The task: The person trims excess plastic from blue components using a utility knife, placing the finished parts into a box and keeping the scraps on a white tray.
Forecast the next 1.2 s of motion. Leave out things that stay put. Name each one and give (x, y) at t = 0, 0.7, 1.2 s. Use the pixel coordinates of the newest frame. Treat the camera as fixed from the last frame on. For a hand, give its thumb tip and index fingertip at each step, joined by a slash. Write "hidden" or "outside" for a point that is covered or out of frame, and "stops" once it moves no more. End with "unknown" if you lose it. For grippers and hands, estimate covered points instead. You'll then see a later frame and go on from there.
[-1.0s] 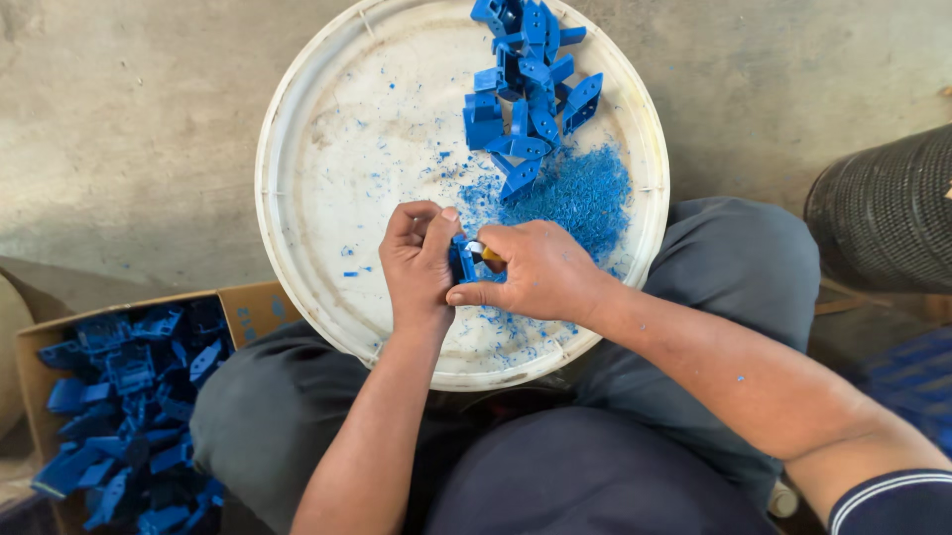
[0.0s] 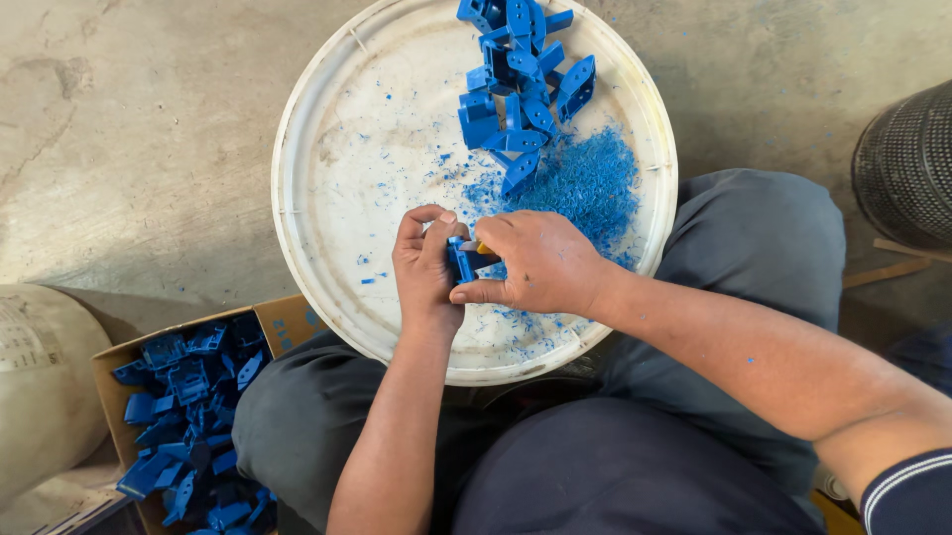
blue plastic component: (463, 263) (461, 243) (475, 240)
yellow utility knife: (483, 248) (595, 255) outside
left hand: (450, 216)/(443, 215) (436, 201)/(434, 209) (449, 191)/(443, 197)
right hand: (456, 306)/(488, 250) (542, 339)/(551, 280) outside

